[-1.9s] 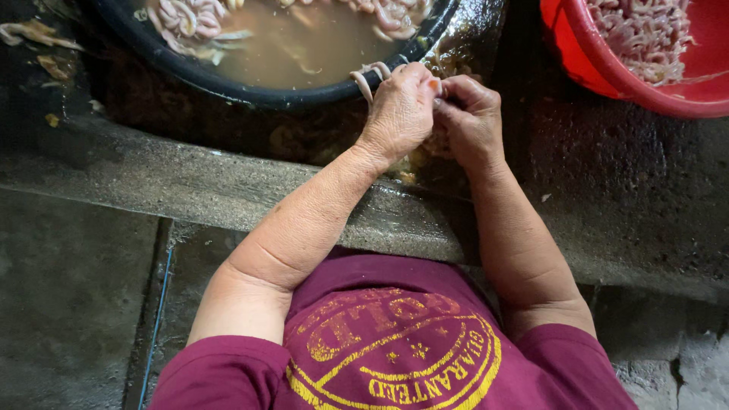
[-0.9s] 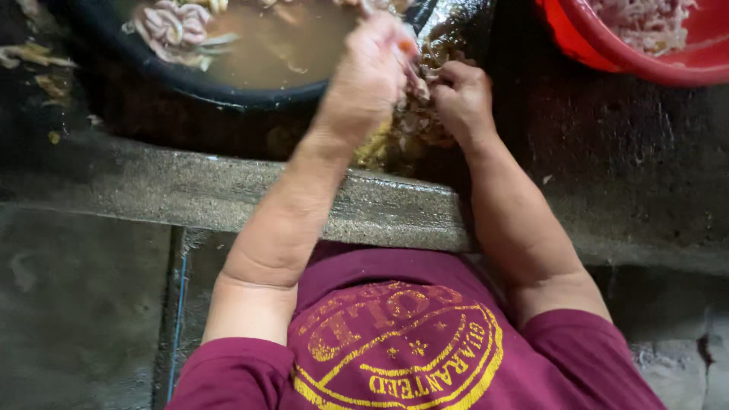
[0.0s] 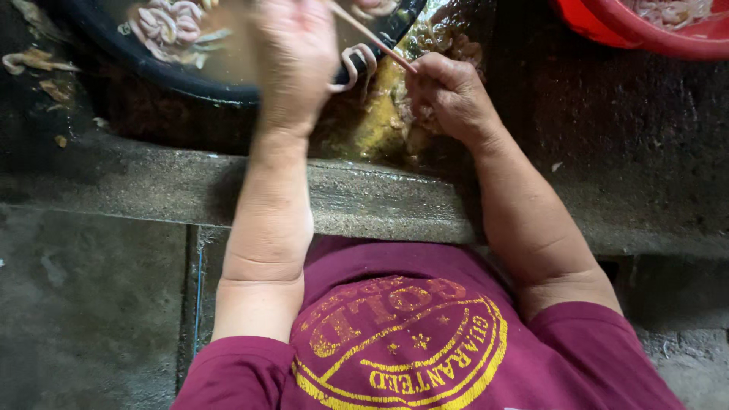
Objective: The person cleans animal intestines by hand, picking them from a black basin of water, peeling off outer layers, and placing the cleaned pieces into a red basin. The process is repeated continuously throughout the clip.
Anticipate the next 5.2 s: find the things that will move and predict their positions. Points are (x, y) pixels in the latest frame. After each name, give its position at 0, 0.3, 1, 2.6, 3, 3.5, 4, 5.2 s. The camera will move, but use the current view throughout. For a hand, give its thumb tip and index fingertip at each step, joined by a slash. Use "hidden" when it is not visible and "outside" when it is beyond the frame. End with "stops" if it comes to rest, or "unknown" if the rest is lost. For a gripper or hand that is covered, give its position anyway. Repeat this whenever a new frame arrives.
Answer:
long pink intestine strand: (385, 49) (371, 55) (388, 46) (355, 78) (422, 77) (427, 71) (388, 31) outside
left hand: outside (299, 10)/outside (348, 15)/(366, 21) (307, 9)/(312, 5) (410, 63)/(418, 71) (417, 63)/(419, 32) (336, 1)/(360, 8) outside
right hand: (414, 81)/(412, 85) (415, 80)/(414, 86) (409, 78)/(406, 84) (437, 82)/(435, 83) (437, 80)/(429, 74) (426, 83)/(424, 76) (432, 76)/(426, 77) (416, 137)/(404, 123)

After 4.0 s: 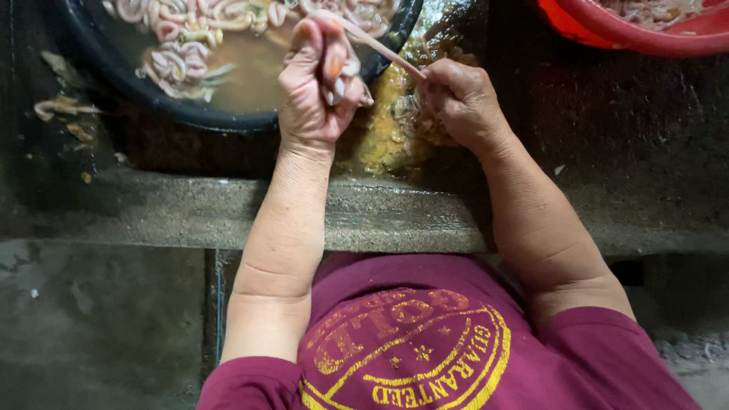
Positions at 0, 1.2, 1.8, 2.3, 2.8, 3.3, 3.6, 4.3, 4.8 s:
long pink intestine strand: (378, 47) outside (577, 0) outside hidden hidden hidden hidden hidden
left hand: (324, 25)/(347, 30) outside outside outside outside (292, 110)/(292, 93) (295, 100)/(296, 94) (281, 104)/(290, 96) (293, 99)/(293, 87)
right hand: (426, 85)/(420, 86) (415, 144)/(403, 131) (404, 139)/(397, 133) (387, 128)/(386, 104) (384, 144)/(378, 138) (329, 89)/(326, 65) (322, 52)/(298, 29) (311, 46)/(263, 15) (373, 71)/(361, 41)

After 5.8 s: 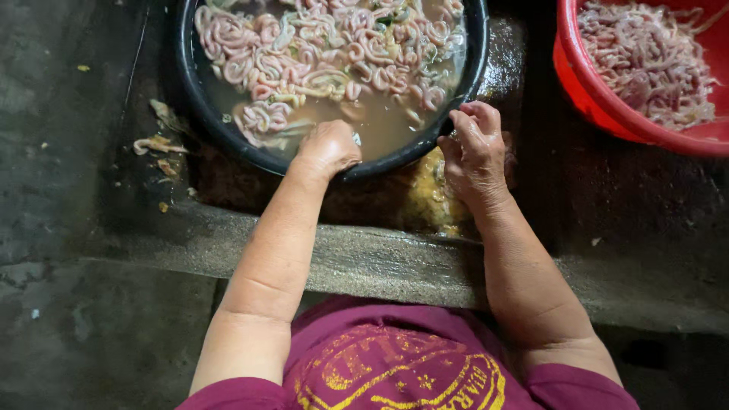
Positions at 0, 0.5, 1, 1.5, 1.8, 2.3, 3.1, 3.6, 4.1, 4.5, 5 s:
coiled pink intestine bunch: hidden (353, 98) (451, 112) (461, 166) (485, 177) (489, 163) (437, 146) (426, 155) (429, 146) stops
left hand: (344, 150)/(345, 144) (355, 78)/(368, 86) (483, 74)/(493, 82) (463, 87)/(444, 103) (368, 104)/(370, 93) (480, 177)/(494, 137) (426, 156)/(434, 135) (423, 141)/(425, 137) (401, 111)/(409, 129) (357, 102)/(346, 62) (369, 89)/(380, 100)
right hand: (443, 141)/(449, 113) (456, 138)/(457, 115) (423, 169)/(411, 149) (506, 174)/(488, 163) (539, 171)/(512, 168) (529, 157)/(503, 143) (454, 151)/(446, 139) (433, 172)/(430, 147) (436, 153)/(441, 150) (448, 144)/(444, 141) (439, 152)/(435, 152)

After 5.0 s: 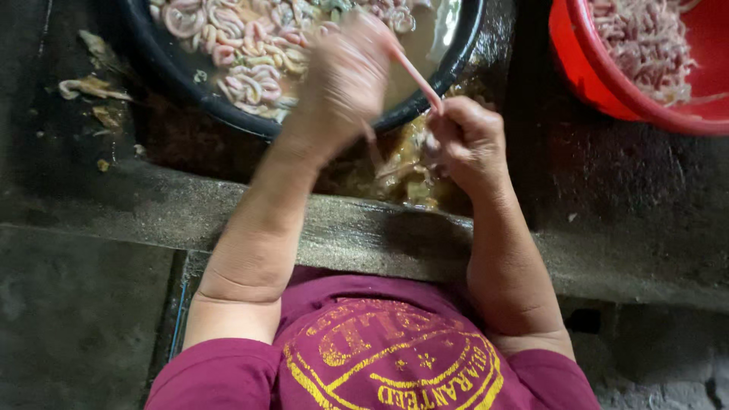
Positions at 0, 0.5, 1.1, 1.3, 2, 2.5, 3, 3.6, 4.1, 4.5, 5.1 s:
coiled pink intestine bunch: (428, 108) (435, 132) (446, 138) (427, 102) (431, 130) (434, 133) (409, 127) (418, 142) (437, 129) (435, 128) (442, 132)
left hand: (370, 40)/(382, 55) (426, 101)/(430, 112) (447, 108)/(443, 113) (394, 57)/(394, 71) (423, 104)/(417, 109) (438, 102)/(438, 107) (431, 75)/(430, 87) (420, 102)/(431, 68) (437, 111)/(429, 121) (410, 100)/(420, 111) (437, 82)/(444, 93)
right hand: (436, 123)/(432, 123) (445, 108)/(444, 106) (446, 109)/(452, 100) (440, 121)/(438, 122) (442, 117)/(446, 108) (443, 139)/(437, 115) (406, 134)/(405, 122) (429, 128)/(421, 127) (450, 110)/(444, 111) (469, 108)/(460, 109) (447, 143)/(437, 126)

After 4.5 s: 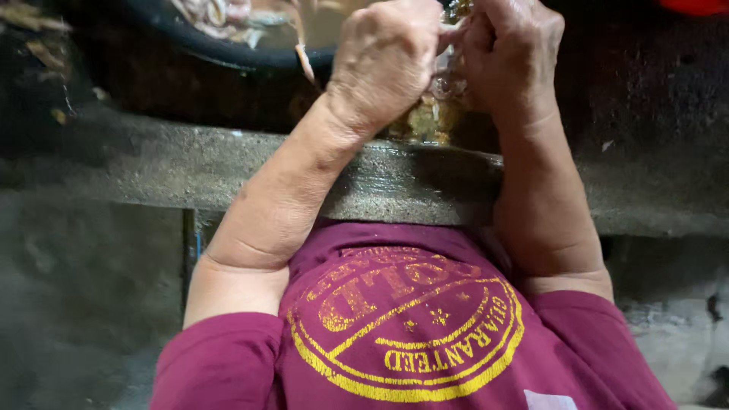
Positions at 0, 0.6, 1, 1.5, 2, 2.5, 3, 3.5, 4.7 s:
coiled pink intestine bunch: (449, 51) (457, 55) (436, 32) (426, 77) (458, 52) (458, 60) (448, 36) (433, 27) (451, 50)
left hand: (417, 15)/(430, 29) outside outside outside (455, 45)/(455, 37) (454, 29)/(455, 36) (454, 8)/(460, 8) outside/(444, 3) (458, 46)/(444, 48)
right hand: (492, 21)/(480, 23) (463, 71)/(451, 51) (437, 62)/(435, 60) (435, 93)/(430, 85) (459, 57)/(458, 44) (464, 53)/(460, 39) (437, 55)/(437, 36) (460, 51)/(460, 18) (437, 68)/(439, 54)

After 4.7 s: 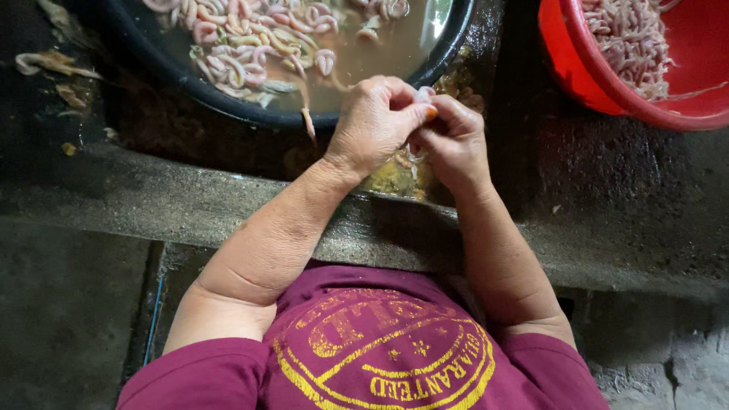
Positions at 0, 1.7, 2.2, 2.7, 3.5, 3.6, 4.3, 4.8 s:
coiled pink intestine bunch: (423, 108) (370, 35) (360, 102) (412, 100) (431, 130) (426, 114) (420, 75) (438, 118)
left hand: (429, 105)/(417, 106) (384, 57)/(369, 63) (314, 89)/(333, 92) (367, 34)/outside (431, 105)/(426, 80) (404, 89)/(405, 95) (346, 38)/(359, 47) (426, 94)/(437, 91)
right hand: (411, 122)/(413, 111) (324, 180)/(305, 141) (386, 126)/(373, 120) (428, 103)/(427, 95) (428, 99)/(427, 90) (439, 94)/(436, 89) (435, 89)/(437, 94) (448, 88)/(443, 87)

